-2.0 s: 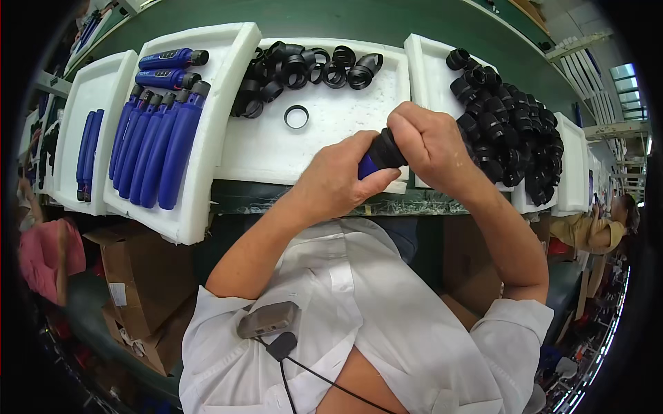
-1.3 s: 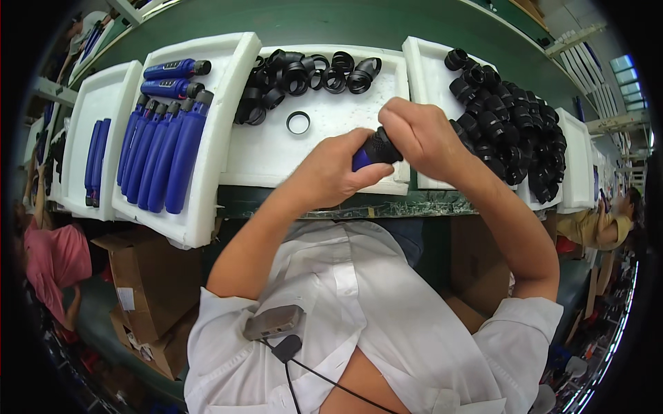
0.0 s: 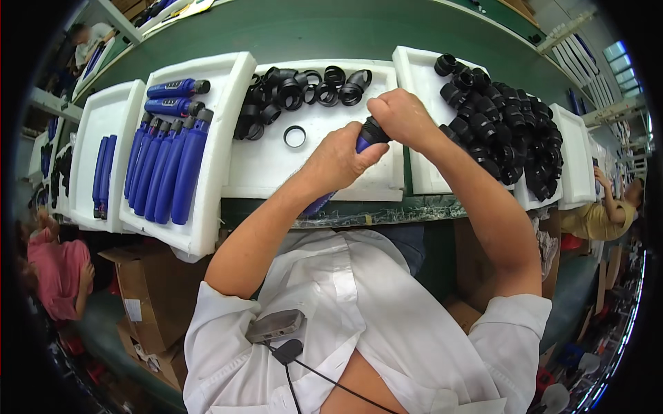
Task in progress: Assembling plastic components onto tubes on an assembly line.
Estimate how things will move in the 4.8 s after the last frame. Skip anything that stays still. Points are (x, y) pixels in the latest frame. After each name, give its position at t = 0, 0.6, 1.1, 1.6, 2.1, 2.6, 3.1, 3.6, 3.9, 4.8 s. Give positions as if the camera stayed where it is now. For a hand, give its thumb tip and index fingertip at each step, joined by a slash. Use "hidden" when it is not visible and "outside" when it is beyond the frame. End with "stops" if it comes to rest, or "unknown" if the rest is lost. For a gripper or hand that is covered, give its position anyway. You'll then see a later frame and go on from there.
blue microphone with black head: (352, 160) (362, 162) (366, 142) (365, 147) (368, 142) (370, 142) (372, 143) (319, 85) (336, 36) hidden
blue microphone body: (108, 174) (108, 174) (108, 174) (108, 174) (108, 174) (108, 174) (108, 174) (108, 174) (108, 174) (88, 180)
left hand: (384, 148)/(364, 148) (373, 175)/(386, 176) (369, 158)/(356, 143) (384, 170)/(377, 159) (381, 165)/(374, 156) (370, 160)/(360, 149) (383, 168)/(378, 165) (343, 90)/(333, 95) (332, 108)/(305, 85) (91, 163)/(86, 165)
right hand: (374, 104)/(382, 123) (374, 76)/(363, 88) (382, 69)/(383, 80) (384, 75)/(373, 80) (385, 73)/(374, 78) (377, 80)/(373, 85) (381, 77)/(370, 84) (342, 122)/(341, 99) (347, 87)/(349, 87) (283, 7)/outside

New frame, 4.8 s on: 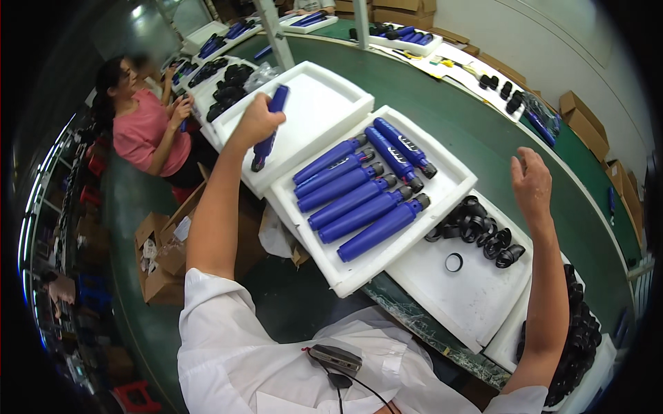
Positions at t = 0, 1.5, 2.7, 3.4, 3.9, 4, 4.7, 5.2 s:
blue microphone body: (269, 126) (480, 201) (443, 305) (434, 286) (458, 305) (455, 301) (461, 305) (469, 313)
white foam tray: (293, 122) hidden (593, 378) stops
black plastic ring: (454, 262) (454, 262) (454, 262) (484, 272) (471, 299) (460, 298) (473, 304) (479, 313)
black mesh microphone head: (565, 272) (565, 272) (565, 272) (565, 272) (565, 272) (565, 272) (566, 252) (517, 307)
left hand: (280, 115)/(271, 108) (467, 149)/(471, 116) (441, 318)/(464, 288) (439, 300)/(442, 272) (459, 314)/(471, 289) (461, 312)/(468, 286) (470, 319)/(471, 288) (480, 330)/(484, 298)

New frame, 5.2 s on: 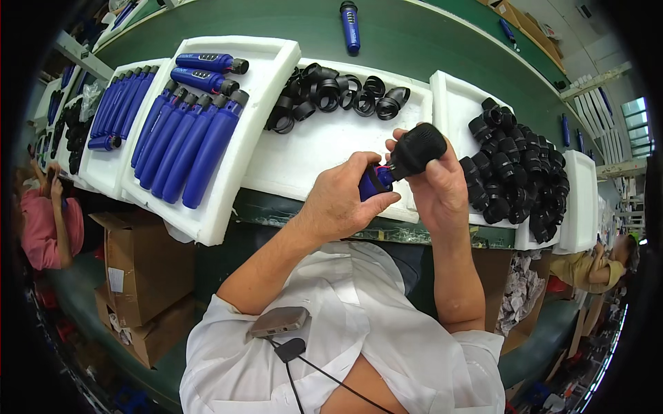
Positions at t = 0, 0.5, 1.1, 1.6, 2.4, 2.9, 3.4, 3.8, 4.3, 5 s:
blue microphone body: (369, 184) (337, 188) (346, 184) (352, 179) (302, 217) (416, 196) (375, 181) (341, 206) (438, 174) (399, 29)
black mesh microphone head: (418, 149) (390, 171) (390, 176) (391, 176) (404, 187) (423, 179) (412, 164) (414, 170) (431, 155) outside
left hand: (394, 198)/(377, 160) (392, 203)/(376, 166) (391, 207)/(378, 174) (388, 206)/(379, 172) (406, 205)/(391, 184) (404, 198)/(392, 177) (409, 194)/(395, 176) (412, 191)/(394, 173) (405, 180)/(386, 164) (365, 89)/(345, 61)
right hand: (434, 162)/(418, 121) (404, 182)/(398, 144) (397, 174)/(402, 167) (398, 168)/(410, 167) (425, 150)/(420, 169) (425, 150)/(420, 156) (420, 140)/(422, 153) (425, 131)/(424, 149) (418, 128)/(418, 144) (406, 79)/(409, 84)

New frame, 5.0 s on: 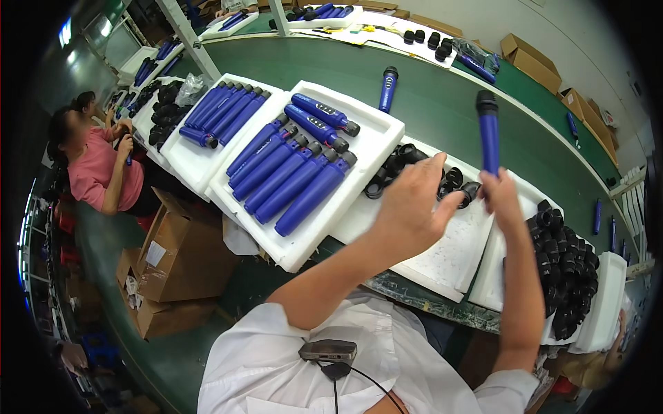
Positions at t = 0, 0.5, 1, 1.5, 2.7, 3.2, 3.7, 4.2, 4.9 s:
black mesh microphone head: (486, 102) (497, 119) (476, 125) (476, 125) (476, 125) (476, 125) (476, 125) hidden hidden
blue microphone body: (323, 113) (328, 117) (331, 103) (404, 238) (434, 254) (428, 259) (424, 262) (423, 266) (419, 259)
black plastic ring: hidden hidden (393, 182) (455, 211) (440, 251) hidden hidden hidden hidden
black mesh microphone head: hidden hidden (512, 263) (512, 263) (514, 244) (458, 254) (452, 260) stops
left hand: (456, 188)/(445, 159) (319, 120)/(333, 113) (323, 111)/(338, 94) (395, 253)/(410, 208) (439, 268)/(445, 238) (443, 274)/(446, 242) (440, 280)/(444, 249) (438, 283)/(443, 254) (437, 283)/(442, 256)
right hand: (482, 176)/(483, 180) (504, 143)/(510, 143) (391, 206)/(385, 192) (453, 217)/(453, 208) (509, 252)/(516, 238) (471, 268)/(474, 235) (466, 264)/(462, 246) (460, 266)/(460, 252) (461, 257)/(461, 256)

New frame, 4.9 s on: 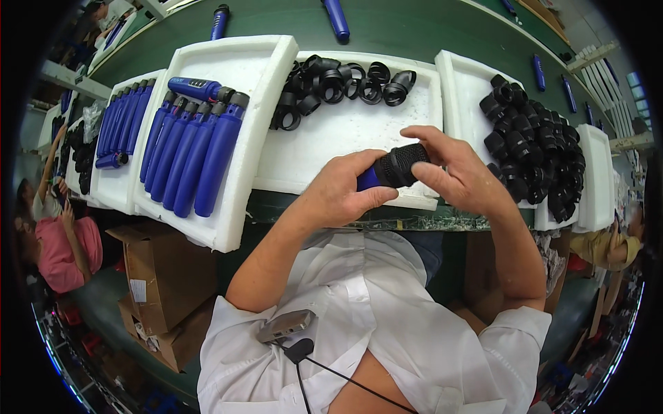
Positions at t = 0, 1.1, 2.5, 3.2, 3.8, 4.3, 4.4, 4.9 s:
blue microphone body: (365, 179) (367, 177) (371, 185) (377, 185) (379, 187) (375, 183) (376, 184) (378, 189)
black mesh microphone head: (401, 166) (423, 154) (408, 171) (412, 169) (413, 171) (409, 167) (408, 168) (410, 174)
right hand: (412, 162)/(415, 159) (441, 172)/(426, 142) (428, 175)/(418, 153) (425, 171)/(432, 169) (431, 169)/(423, 152) (428, 167)/(419, 146) (424, 160)/(421, 152) (414, 153)/(420, 162)

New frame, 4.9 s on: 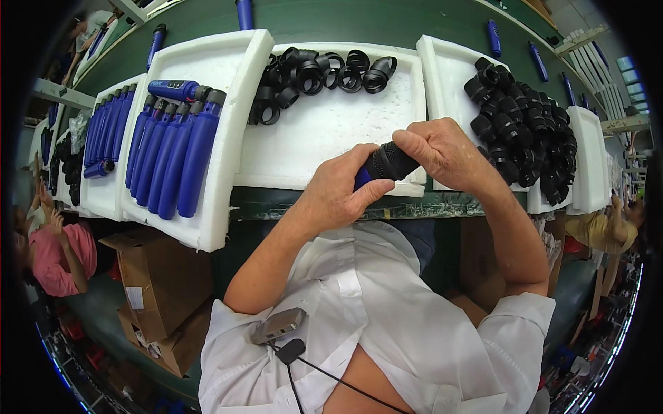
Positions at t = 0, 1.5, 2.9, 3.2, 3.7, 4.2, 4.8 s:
blue microphone body: (360, 178) (355, 177) (359, 171) (361, 169) (342, 158) (335, 147) (359, 152)
black mesh microphone head: (393, 160) (383, 156) (382, 153) (380, 148) (380, 137) (381, 127) (392, 132)
left hand: (392, 183)/(379, 154) (385, 184)/(371, 149) (385, 180)/(372, 147) (383, 174)/(371, 142) (382, 161)/(370, 128) (376, 152)/(367, 119) (382, 157)/(375, 121)
right hand: (394, 138)/(403, 148) (388, 137)/(393, 146) (387, 138)/(396, 133) (384, 132)/(394, 130) (385, 116)/(392, 118) (383, 111)/(386, 112) (395, 115)/(401, 130)

